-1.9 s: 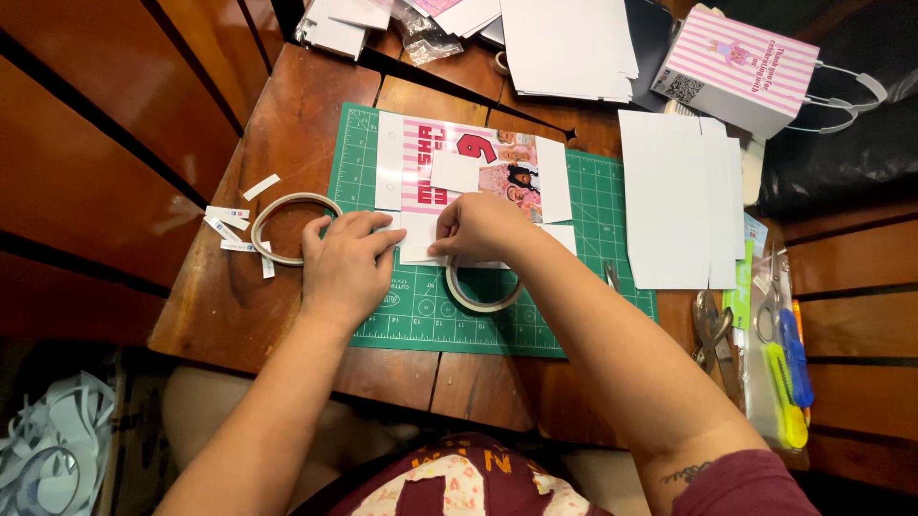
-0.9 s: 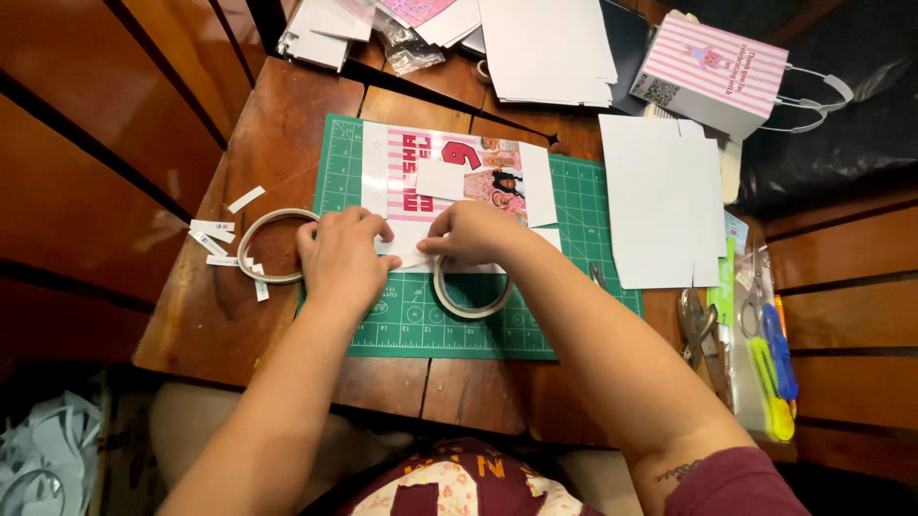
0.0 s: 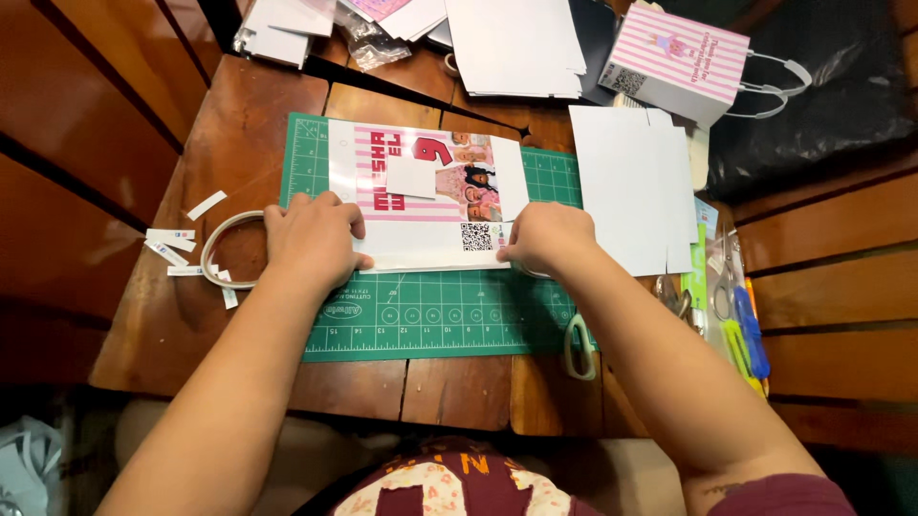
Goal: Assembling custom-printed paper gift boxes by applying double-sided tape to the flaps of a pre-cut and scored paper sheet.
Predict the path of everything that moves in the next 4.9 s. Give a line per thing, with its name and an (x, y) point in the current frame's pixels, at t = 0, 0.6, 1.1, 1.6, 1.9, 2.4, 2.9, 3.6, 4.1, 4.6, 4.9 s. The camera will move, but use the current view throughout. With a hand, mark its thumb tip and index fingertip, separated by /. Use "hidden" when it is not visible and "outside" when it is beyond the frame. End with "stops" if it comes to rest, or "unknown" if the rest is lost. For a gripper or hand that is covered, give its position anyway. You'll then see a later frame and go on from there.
white double-sided tape roll: (542, 258) (566, 259) (566, 257) (566, 258) (567, 257) (568, 252) (568, 249) (557, 253) (550, 248) (543, 244) (539, 241)
left hand: (365, 263)/(359, 240) (365, 261)/(359, 239) (366, 261)/(359, 240) (367, 261)/(358, 239) (365, 261)/(359, 239) (387, 273)/(389, 253) (493, 301)/(460, 258) (526, 310)/(499, 258) (475, 308)/(431, 262) (438, 288)/(399, 283) (497, 258)/(498, 261)
right hand: (501, 252)/(515, 251) (495, 255)/(523, 239) (497, 253)/(523, 238) (500, 253)/(523, 239) (500, 253)/(523, 239) (501, 254)/(520, 238) (507, 244)/(516, 233) (517, 242)/(529, 241) (524, 248)/(531, 240) (520, 235)/(530, 226) (503, 232)/(509, 223)

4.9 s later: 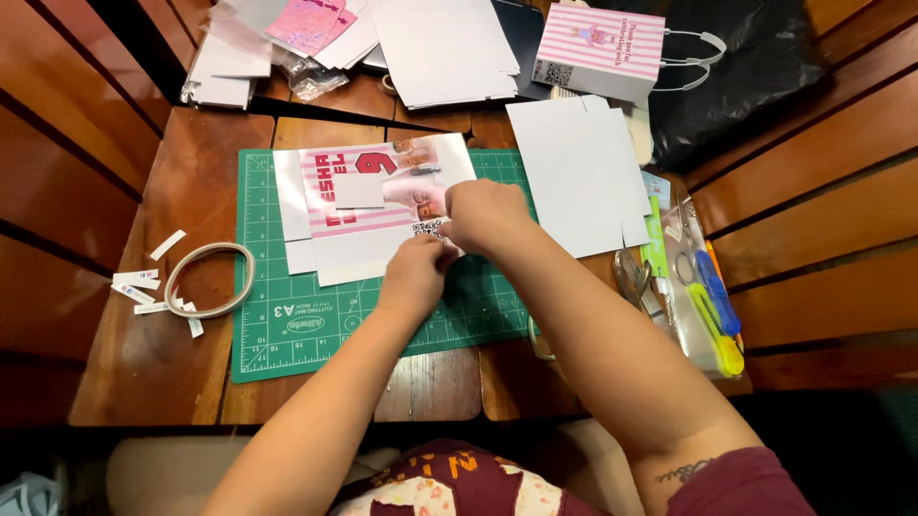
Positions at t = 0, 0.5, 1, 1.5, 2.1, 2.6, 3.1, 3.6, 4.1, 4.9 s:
white double-sided tape roll: (480, 234) (478, 234) (482, 226) (474, 217) (475, 216) (473, 217) (475, 216) (470, 215) (414, 187) (303, 204)
scissors with pale green handles: (545, 315) (545, 315) (545, 315) (553, 301) (501, 310) (492, 302) (491, 301) (489, 303) (578, 316) (599, 321)
left hand: (450, 257)/(452, 260) (459, 266)/(449, 260) (464, 250)/(452, 230) (468, 232)/(448, 227) (473, 231)/(454, 228) (470, 231)/(454, 230) (472, 232)/(455, 232) (460, 230)/(445, 230) (406, 200)/(402, 203) (296, 230)/(305, 230)
right hand: (444, 230)/(451, 221) (446, 231)/(439, 220) (526, 274)/(541, 239) (547, 343)/(557, 301) (490, 349)/(512, 307) (486, 329)/(502, 297) (485, 325)/(500, 294) (483, 329)/(497, 297) (565, 342)/(584, 310) (403, 298)/(426, 256)

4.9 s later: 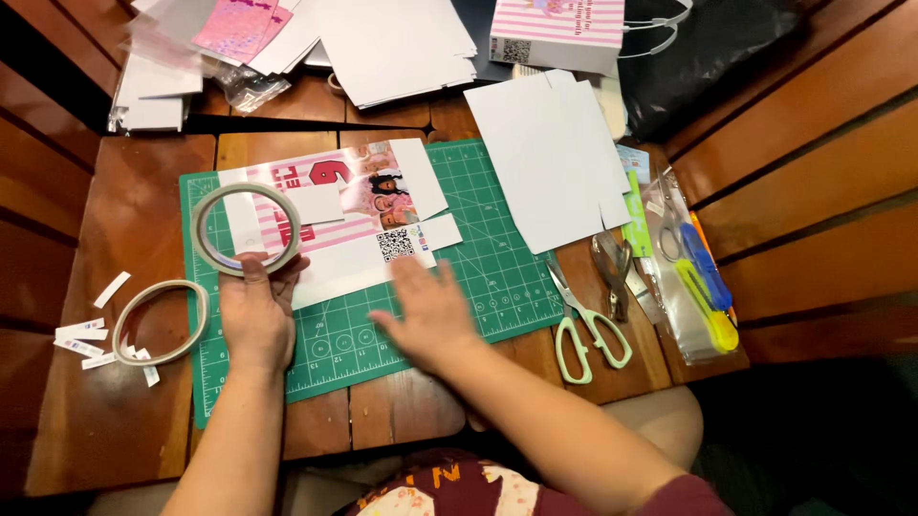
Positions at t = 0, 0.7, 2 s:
pink striped printed paper box sheet: (337, 219) (337, 219) (349, 193)
white double-sided tape roll: (245, 229) (217, 248) (122, 318)
left hand: (241, 259)/(254, 256) (209, 285)/(242, 272) (103, 341)/(64, 340)
right hand: (366, 316)/(387, 267) (329, 332)/(345, 285) (419, 191)/(455, 161)

